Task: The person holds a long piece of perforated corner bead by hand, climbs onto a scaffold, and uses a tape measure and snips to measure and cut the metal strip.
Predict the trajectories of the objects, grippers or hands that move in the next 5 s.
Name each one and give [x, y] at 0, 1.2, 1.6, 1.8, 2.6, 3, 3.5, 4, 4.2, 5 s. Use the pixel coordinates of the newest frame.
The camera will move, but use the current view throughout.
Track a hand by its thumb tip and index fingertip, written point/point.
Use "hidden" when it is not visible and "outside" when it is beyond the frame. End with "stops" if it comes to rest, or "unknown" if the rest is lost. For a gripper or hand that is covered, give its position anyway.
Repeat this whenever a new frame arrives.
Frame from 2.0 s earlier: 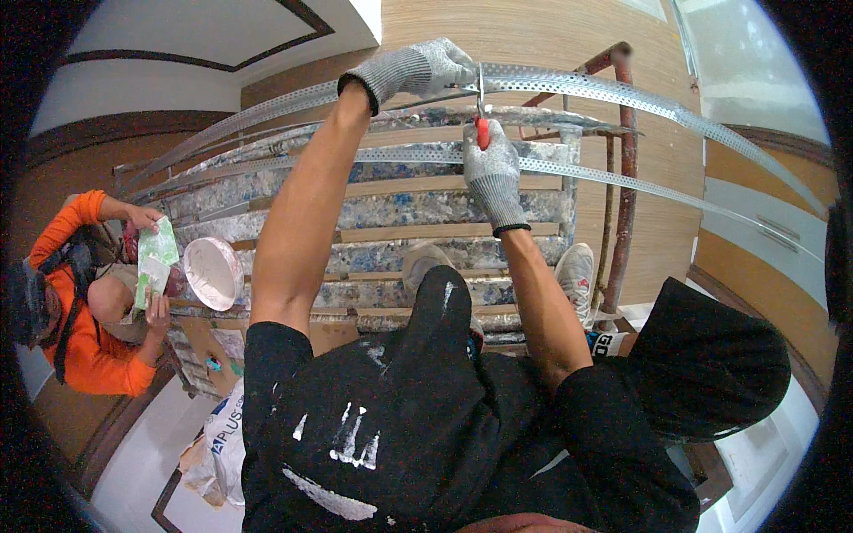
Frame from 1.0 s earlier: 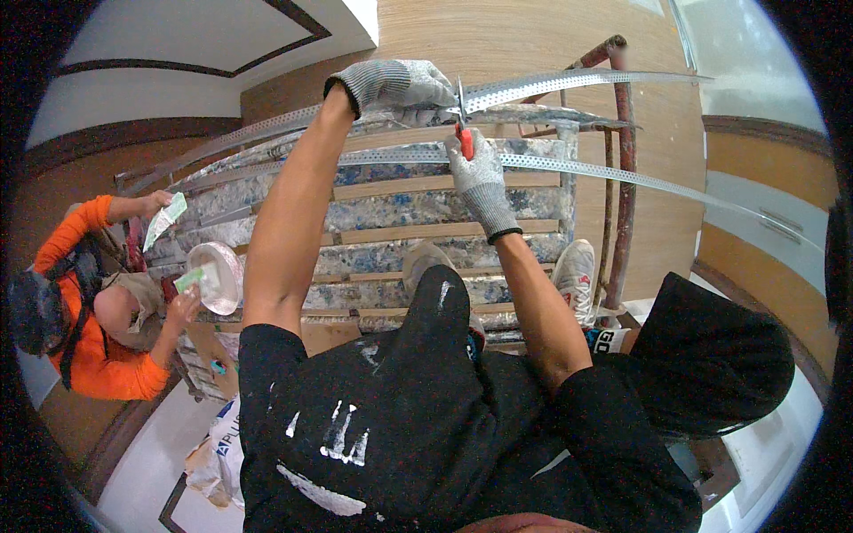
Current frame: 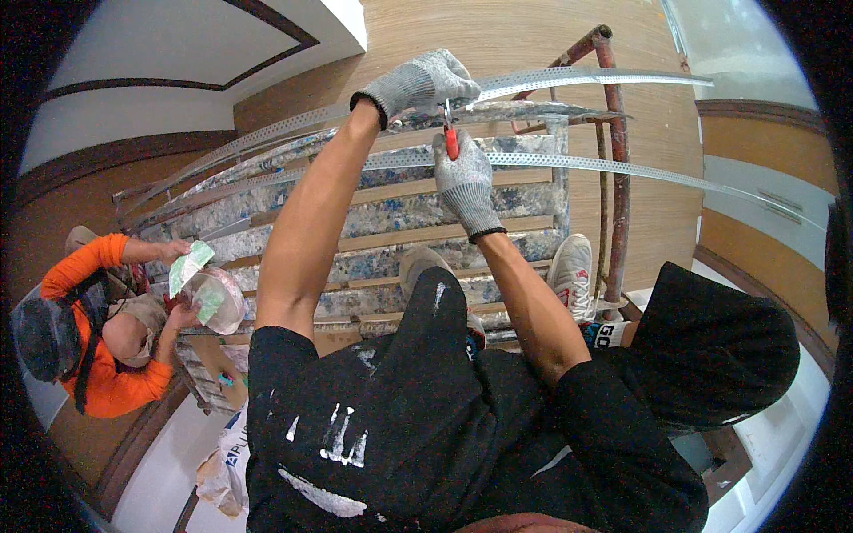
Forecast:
shorter perforated corner bead offcut: [600, 75] [599, 72] [597, 72] [592, 70] [582, 65] [513, 75] [516, 78] [523, 77] [520, 77] [508, 83]
left hand: [475, 93]/[462, 93] [474, 98]/[464, 99] [473, 90]/[467, 92] [455, 88]/[461, 91] [467, 84]/[456, 92] stops
right hand: [437, 140]/[451, 144] [431, 145]/[448, 148] [434, 148]/[447, 152] [435, 148]/[449, 157] [440, 144]/[450, 158] [433, 147]/[432, 164] [439, 143]/[451, 162] [435, 146]/[442, 162] [439, 145]/[444, 160] [435, 143]/[433, 165]

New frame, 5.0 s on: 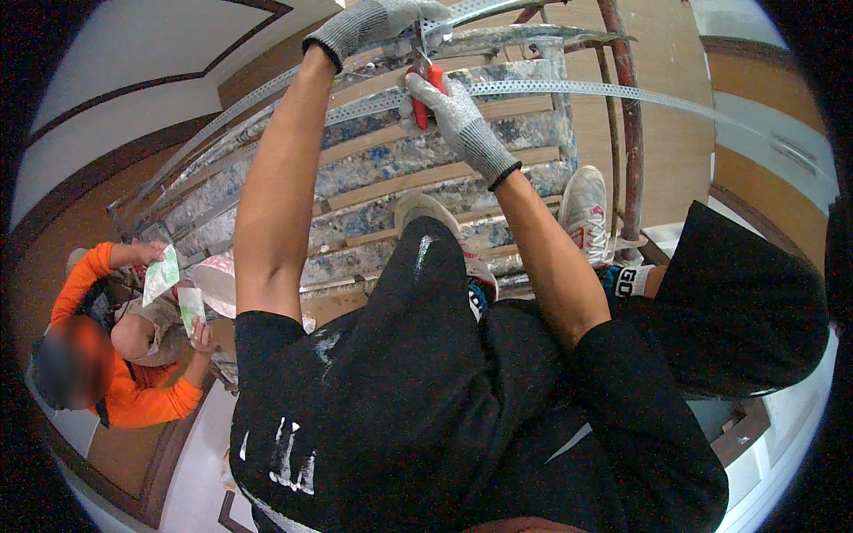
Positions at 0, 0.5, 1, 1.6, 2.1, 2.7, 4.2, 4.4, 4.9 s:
red-handled tin snips: [426, 77] [430, 70] [436, 70] [416, 97] [391, 155] [406, 168] [405, 151] stops
long perforated metal corner bead: [257, 93] [258, 95] [258, 94] [251, 89] [252, 90] [250, 92] [246, 112] [249, 110] [241, 113]
shorter perforated corner bead offcut: [486, 5] [476, 9] [475, 10] [463, 0] outside outside outside hidden hidden
left hand: [441, 11]/[439, 23] [439, 11]/[438, 22] [432, 19]/[441, 20] outside/[423, 20] [446, 6]/[431, 21] [454, 7]/[433, 23] [459, 22]/[438, 49] [458, 25]/[438, 48] [453, 22]/[429, 46]
right hand: [412, 79]/[415, 104] [420, 65]/[426, 100] [417, 70]/[431, 94] [401, 111]/[413, 115] [397, 161]/[402, 119] [400, 138]/[415, 120] unknown

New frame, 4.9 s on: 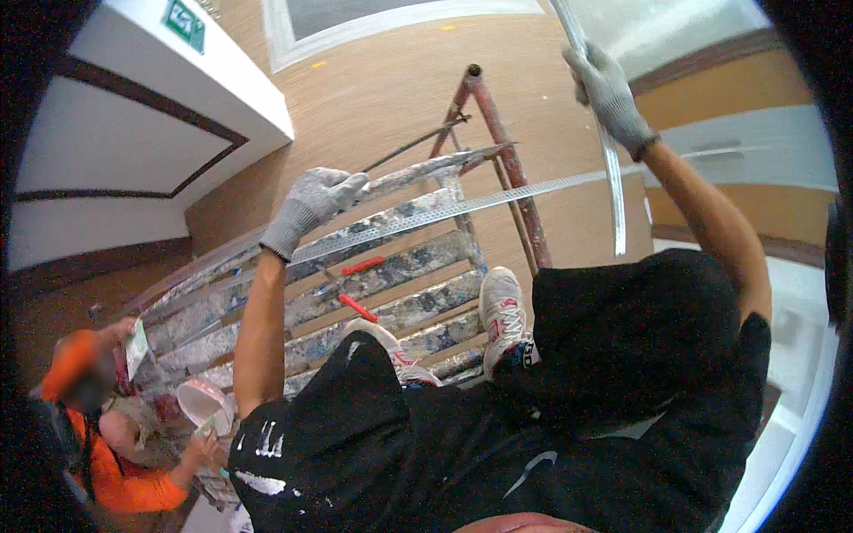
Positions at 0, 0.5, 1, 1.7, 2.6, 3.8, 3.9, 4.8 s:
shorter perforated corner bead offcut: [581, 53] [474, 61] [422, 114] [552, 82] [718, 269] [548, 204] hidden hidden
left hand: [364, 178]/[351, 198] [369, 188]/[357, 199] [368, 188]/[355, 198] [365, 188]/[350, 205] [350, 194]/[346, 206] [344, 190]/[337, 209] [348, 189]/[339, 206] [385, 183]/[369, 190]
right hand: [566, 54]/[574, 67] [563, 195]/[559, 186] [577, 228]/[576, 206] [632, 205]/[639, 186] [664, 391]/[667, 393] [550, 238]/[543, 215] [555, 241]/[551, 221] [475, 123]/[465, 115]

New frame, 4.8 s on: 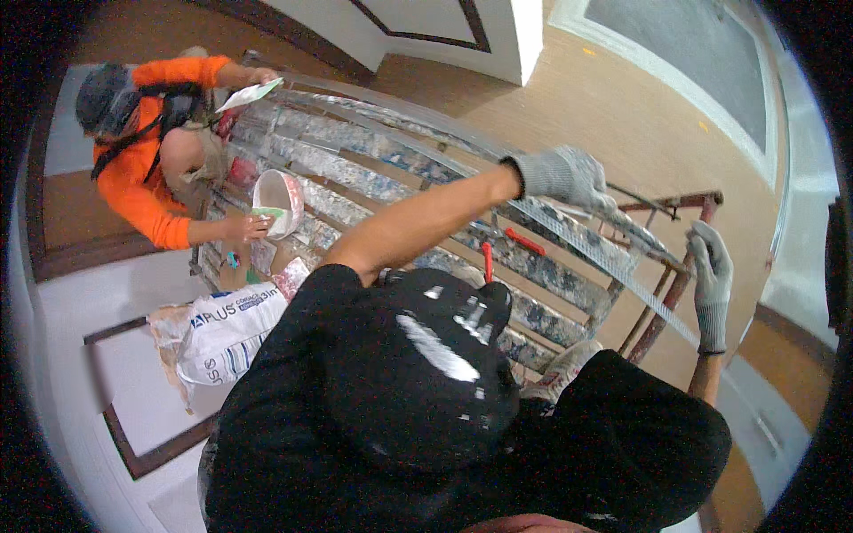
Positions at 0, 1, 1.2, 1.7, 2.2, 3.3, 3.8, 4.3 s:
long perforated metal corner bead: [426, 131] [393, 127] [385, 123] [399, 121] [378, 121] [371, 127] [364, 133] [369, 134]
left hand: [608, 210]/[588, 199] [619, 266]/[617, 260] [606, 260]/[600, 256] [582, 252]/[586, 235] [440, 132]/[443, 125] [358, 112]/[363, 110] [336, 111]/[343, 106] [336, 107]/[345, 102]
right hand: [697, 242]/[694, 228] [484, 189]/[486, 195] [489, 179]/[489, 186] [482, 165]/[492, 177] [487, 159]/[494, 168] [537, 222]/[530, 210] [518, 249]/[511, 207] [500, 242]/[499, 191]

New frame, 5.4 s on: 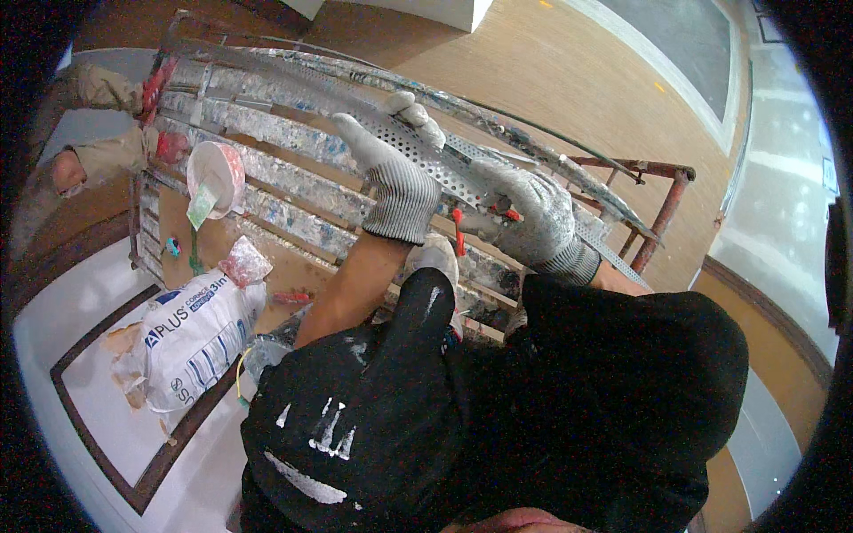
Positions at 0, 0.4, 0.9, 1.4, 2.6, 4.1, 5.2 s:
long perforated metal corner bead: [340, 101] [340, 100] [339, 98] [339, 86] [322, 71] [346, 57] [388, 109]
left hand: [331, 117]/[407, 101] [329, 112]/[400, 96] [332, 110]/[400, 92] [347, 111]/[405, 98] [347, 87]/[364, 78] [301, 28]/[310, 27] [390, 102]/[404, 105]
right hand: [473, 225]/[480, 168] [474, 214]/[485, 177] [482, 205]/[488, 172] [482, 194]/[488, 170] [489, 200]/[486, 157] [611, 241]/[608, 238] [585, 237]/[584, 208]

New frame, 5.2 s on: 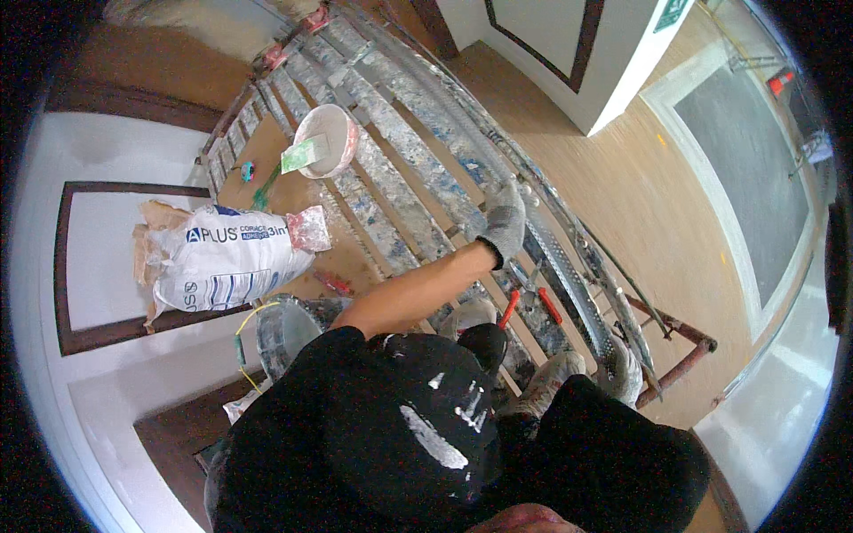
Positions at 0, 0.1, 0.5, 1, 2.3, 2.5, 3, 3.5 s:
red-handled tin snips: [529, 293] [529, 293] [529, 293] [525, 292] [353, 273] [358, 272] [333, 274] [309, 262]
left hand: [512, 174]/[520, 182] [509, 181]/[517, 189] [483, 186]/[476, 179] [513, 305]/[516, 280] [351, 253]/[354, 248] [357, 250]/[358, 246] [342, 229]/[348, 223] [304, 246]/[306, 233]
right hand: [604, 362]/[615, 338] [601, 361]/[614, 339] [593, 362]/[611, 335] [575, 346]/[588, 317] [603, 276]/[606, 263] [612, 224]/[609, 210] [480, 53]/[454, 46] [397, 102]/[381, 103]

